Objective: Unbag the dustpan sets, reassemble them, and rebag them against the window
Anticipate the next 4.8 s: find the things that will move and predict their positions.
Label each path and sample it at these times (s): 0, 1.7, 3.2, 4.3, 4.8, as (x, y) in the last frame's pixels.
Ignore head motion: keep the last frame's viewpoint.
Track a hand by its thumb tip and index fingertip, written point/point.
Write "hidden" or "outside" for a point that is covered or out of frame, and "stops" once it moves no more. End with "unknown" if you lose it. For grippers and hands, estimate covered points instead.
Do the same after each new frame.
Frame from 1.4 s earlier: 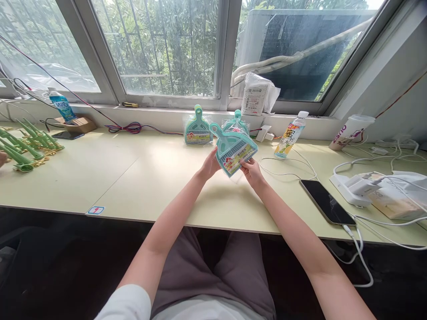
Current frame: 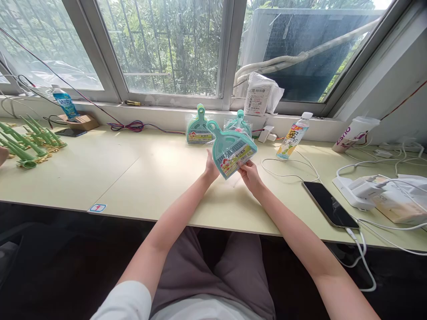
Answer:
teal dustpan and brush set: (232, 151) (229, 153) (238, 151) (206, 140) (200, 130)
clear plastic bag: (232, 160) (229, 152) (238, 153) (206, 142) (200, 132)
right hand: (239, 161)/(240, 157) (245, 158)/(245, 158) (249, 159)/(255, 152) (236, 168)/(236, 159) (240, 165)/(239, 156)

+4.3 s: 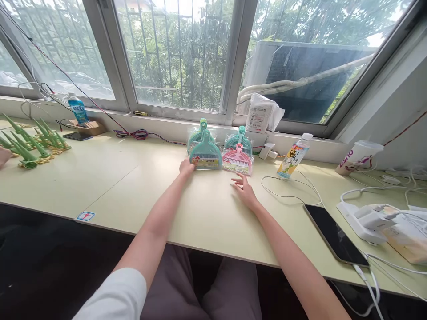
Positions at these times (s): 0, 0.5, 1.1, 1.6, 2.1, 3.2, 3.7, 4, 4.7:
teal dustpan and brush set: (206, 154) (201, 143) (202, 141) (202, 139) (200, 145) (200, 145) (200, 145) (200, 145) (201, 140)
pink dustpan and brush set: (238, 161) (238, 161) (233, 160) (237, 161) (223, 169) (229, 173) (230, 176) (237, 174) (235, 172)
clear plastic bag: (206, 156) (201, 145) (202, 143) (202, 141) (200, 147) (200, 147) (200, 147) (200, 147) (201, 141)
clear plastic bag: (238, 161) (238, 161) (233, 161) (237, 161) (223, 169) (228, 172) (228, 175) (235, 174) (233, 173)
colorful paper label card: (237, 166) (237, 166) (232, 168) (236, 169) (224, 180) (239, 180) (242, 180) stops
left hand: (198, 165)/(195, 161) (192, 154)/(188, 151) (193, 151)/(187, 145) (199, 154)/(198, 146) (216, 168)/(219, 168) (218, 175)/(223, 173) (218, 175)/(217, 174) (207, 166)/(208, 165) (198, 154)/(200, 150)
right hand: (234, 185)/(235, 175) (238, 181)/(238, 172) (243, 168)/(252, 163) (248, 166)/(256, 164) (238, 174)/(243, 165) (237, 174)/(244, 170) (240, 172)/(242, 170) (246, 171)/(249, 170) (245, 171)/(247, 171)

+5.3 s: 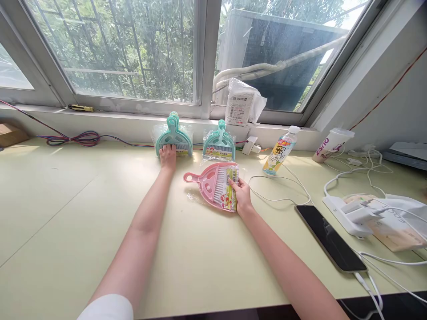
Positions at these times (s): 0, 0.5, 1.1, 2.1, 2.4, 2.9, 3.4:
pink dustpan and brush set: (218, 185) (217, 185) (218, 186) (215, 186) (233, 176) (220, 182) (215, 193)
clear plastic bag: (215, 185) (215, 186) (215, 186) (170, 184) (157, 183) (147, 187) (147, 187)
colorful paper label card: (230, 188) (231, 188) (230, 188) (231, 187) (244, 182) (233, 189) (251, 178)
right hand: (228, 179)/(230, 177) (228, 179)/(230, 177) (228, 179)/(230, 177) (228, 181)/(231, 176) (242, 175)/(246, 175) (231, 178)/(233, 180) (264, 176)/(254, 181)

